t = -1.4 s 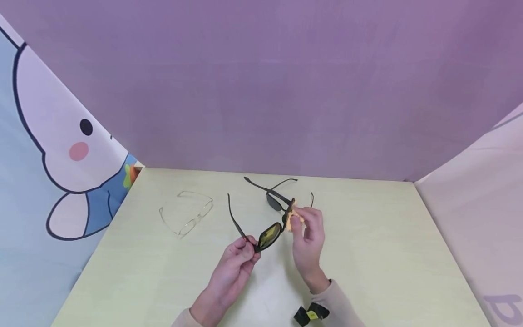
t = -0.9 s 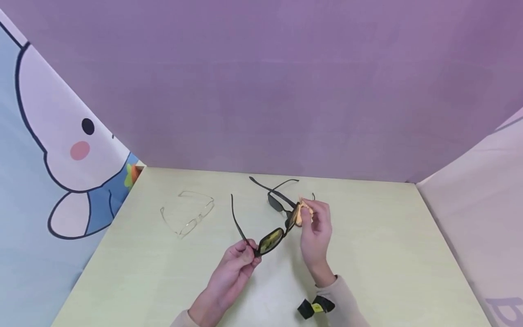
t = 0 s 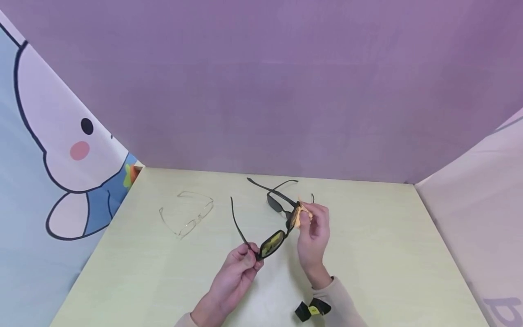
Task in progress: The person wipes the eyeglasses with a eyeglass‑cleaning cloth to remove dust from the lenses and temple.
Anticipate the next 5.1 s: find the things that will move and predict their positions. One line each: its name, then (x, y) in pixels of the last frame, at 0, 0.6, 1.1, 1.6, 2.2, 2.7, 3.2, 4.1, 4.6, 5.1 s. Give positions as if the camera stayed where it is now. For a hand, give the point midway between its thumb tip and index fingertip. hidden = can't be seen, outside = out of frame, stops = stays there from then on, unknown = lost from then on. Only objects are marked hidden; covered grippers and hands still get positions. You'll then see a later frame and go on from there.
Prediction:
thick-framed black sunglasses: (288, 233) (287, 231) (285, 225) (284, 231) (276, 230) (269, 230) (270, 231) (267, 226) (267, 226) (262, 224)
orange cleaning cloth: (302, 214) (301, 213) (293, 222) (301, 220) (283, 239) (268, 243) (270, 246) (266, 242) (268, 242) (262, 245)
left hand: (256, 251) (253, 252) (255, 248) (255, 253) (264, 263) (269, 265) (268, 266) (265, 261) (263, 261) (262, 257)
right hand: (299, 210) (301, 208) (290, 219) (298, 214) (280, 235) (261, 249) (267, 246) (262, 242) (266, 242) (258, 249)

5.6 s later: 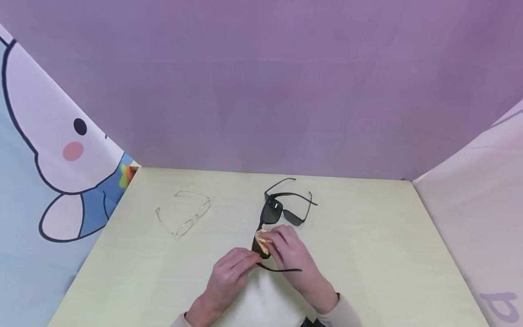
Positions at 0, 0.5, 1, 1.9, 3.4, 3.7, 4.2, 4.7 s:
thick-framed black sunglasses: (261, 225) (259, 226) (257, 223) (260, 228) (268, 235) (268, 238) stops
orange cleaning cloth: (263, 242) (258, 247) (257, 242) (275, 230) (275, 227) (277, 220) (276, 227) (277, 221)
left hand: (260, 263) (256, 258) (254, 257) (255, 263) (264, 273) (266, 273) (265, 272) (269, 274)
right hand: (261, 240) (255, 250) (254, 243) (273, 231) (274, 231) (276, 221) (273, 230) (274, 222)

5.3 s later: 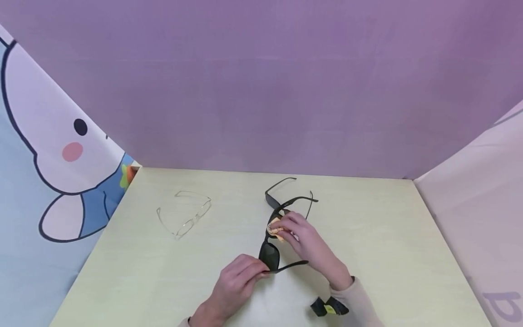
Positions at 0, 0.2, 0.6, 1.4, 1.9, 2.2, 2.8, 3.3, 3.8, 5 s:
orange cleaning cloth: (275, 228) (278, 221) (276, 226) (277, 223) (277, 222) (281, 220) (284, 224) (274, 242) (272, 249) (270, 249)
left hand: (268, 273) (269, 271) (267, 268) (267, 267) (269, 272) (267, 269) (267, 264) (266, 260) stops
right hand: (273, 231) (275, 222) (272, 228) (273, 225) (275, 224) (279, 221) (281, 224) (273, 241) (268, 248) (262, 253)

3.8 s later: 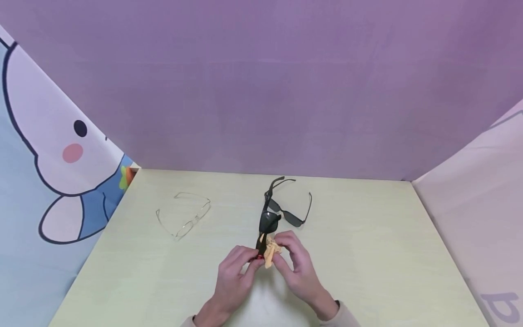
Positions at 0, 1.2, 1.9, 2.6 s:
orange cleaning cloth: (270, 251) (269, 251) (296, 234) (272, 249)
right hand: (267, 250) (261, 255) (285, 236) (262, 253)

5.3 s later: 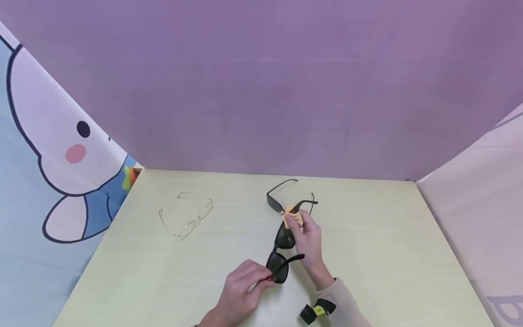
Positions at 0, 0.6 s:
orange cleaning cloth: (293, 216) (313, 208)
right hand: (285, 215) (304, 206)

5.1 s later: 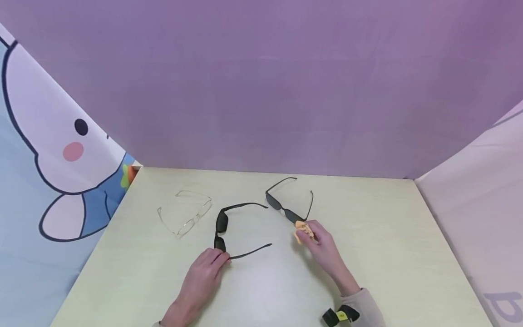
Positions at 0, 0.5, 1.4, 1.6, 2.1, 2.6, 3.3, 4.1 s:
orange cleaning cloth: (303, 230) (305, 233) (307, 233) (311, 233) (318, 236) (324, 238) (328, 238) (324, 237)
thin-framed dark sunglasses: (283, 209) (283, 209) (283, 209) (283, 209) (283, 209) (283, 209) (287, 210) (292, 215)
left hand: (228, 259) (227, 258) (253, 254) (262, 248) (285, 236) (302, 223) (303, 225) (297, 230)
right hand: (296, 231) (297, 233) (300, 234) (303, 233) (311, 235) (316, 237) (322, 236) (317, 234)

